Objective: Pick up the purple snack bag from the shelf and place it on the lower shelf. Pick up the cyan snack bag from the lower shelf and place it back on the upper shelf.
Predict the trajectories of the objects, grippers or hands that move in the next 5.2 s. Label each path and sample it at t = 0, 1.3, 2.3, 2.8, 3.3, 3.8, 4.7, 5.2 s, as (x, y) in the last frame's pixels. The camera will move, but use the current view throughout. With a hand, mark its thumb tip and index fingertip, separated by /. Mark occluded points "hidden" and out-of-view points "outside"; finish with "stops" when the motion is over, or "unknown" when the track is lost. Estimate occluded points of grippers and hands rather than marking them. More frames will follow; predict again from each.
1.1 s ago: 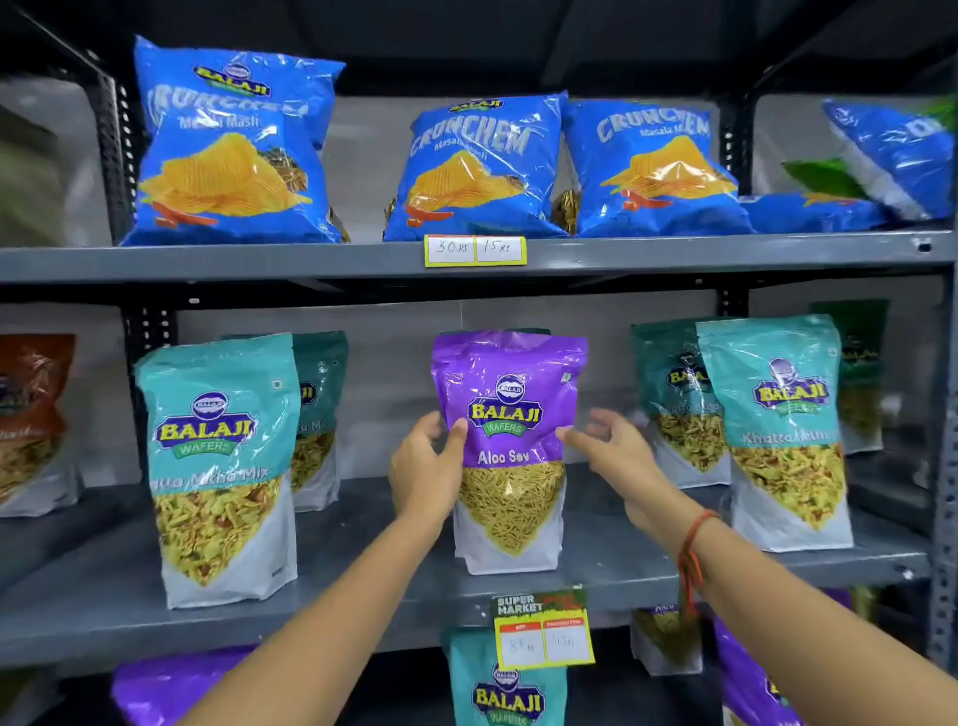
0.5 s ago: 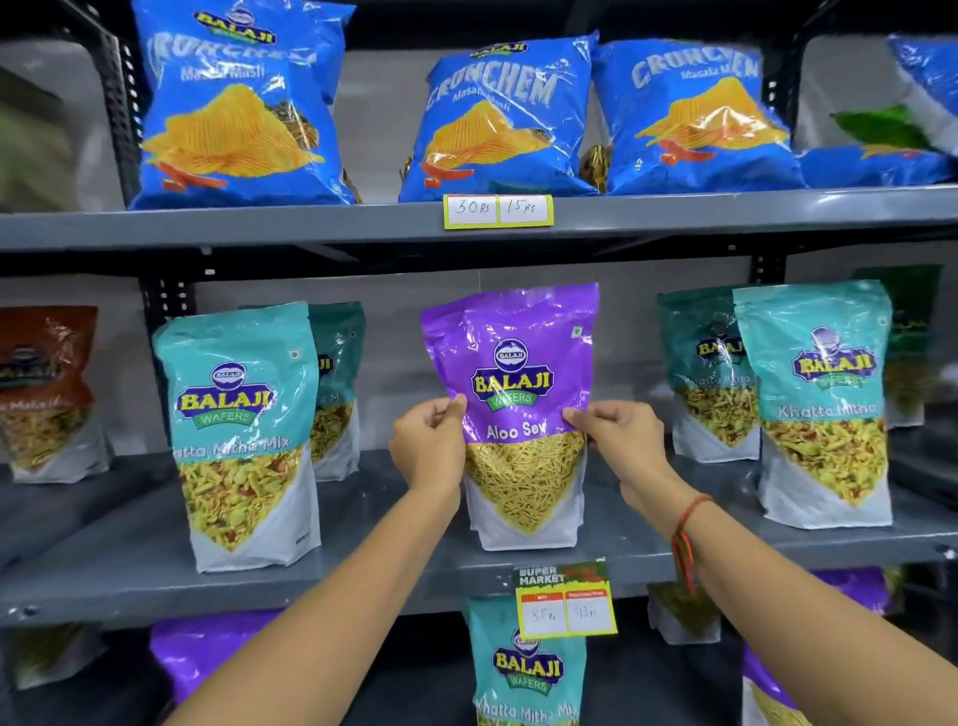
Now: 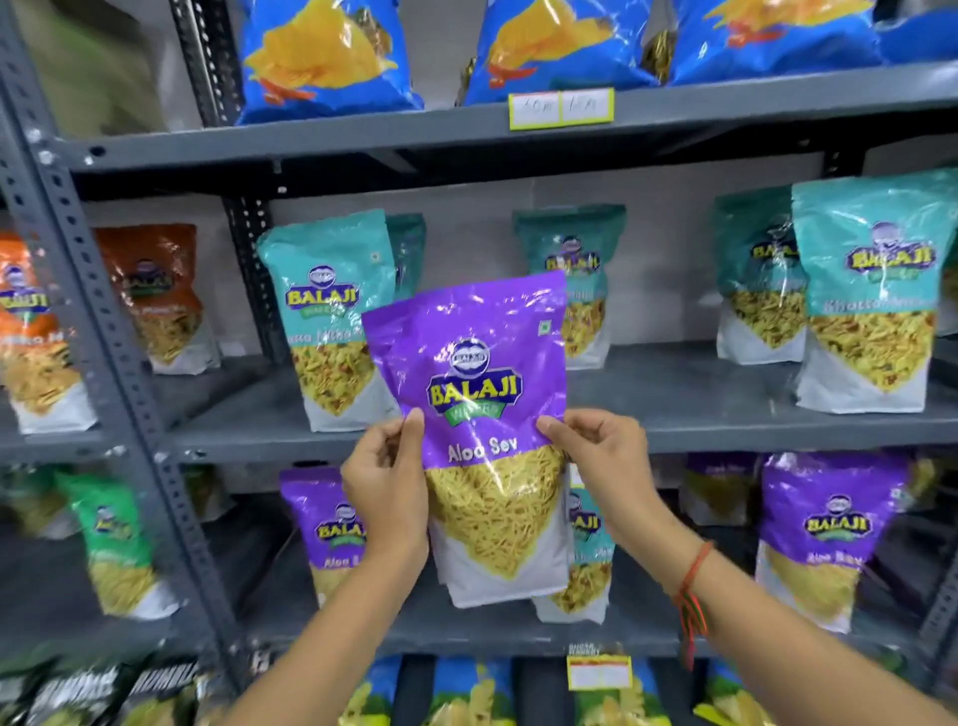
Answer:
purple Aloo Sev snack bag: (482, 442) (451, 543) (459, 538) stops
cyan Khatta Mitha snack bag: (587, 546) (587, 546) (572, 545) (592, 605) (582, 329) (562, 330) (574, 325) (585, 319)
left hand: (412, 416)/(416, 425) (423, 557)/(413, 552) (535, 539)/(540, 557) (538, 581)/(542, 609) (522, 298)/(528, 307) (520, 292)/(523, 291) (568, 416)/(544, 378) (578, 408)/(533, 354)
right hand: (538, 424)/(535, 431) (508, 562)/(509, 555) (609, 543)/(623, 566) (642, 575)/(689, 613) (641, 290)/(670, 329) (610, 297)/(611, 321) (596, 418)/(592, 366) (607, 417)/(607, 365)

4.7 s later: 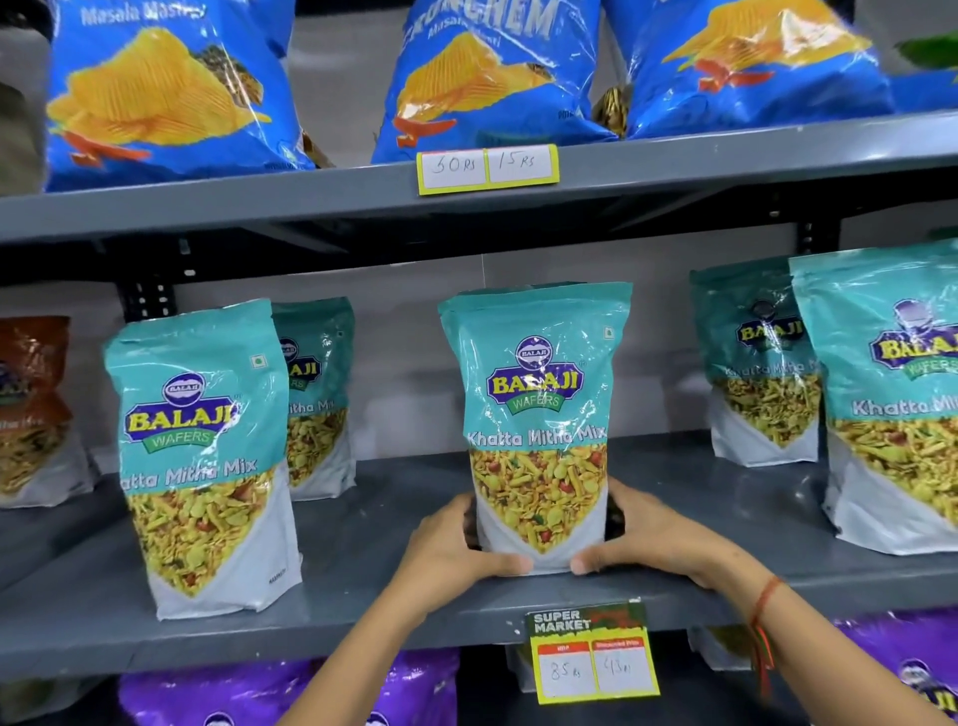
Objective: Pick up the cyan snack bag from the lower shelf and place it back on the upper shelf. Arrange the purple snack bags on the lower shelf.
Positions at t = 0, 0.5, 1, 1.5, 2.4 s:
purple Aloo Sev snack bag: (407, 695) (407, 695) (407, 695) outside outside
cyan Khatta Mitha snack bag: (537, 430) (551, 420) (557, 402) stops
left hand: (534, 574)/(500, 509) (546, 564)/(485, 473) outside/(312, 708) outside outside
right hand: (573, 575)/(564, 487) (589, 570)/(583, 484) outside outside outside

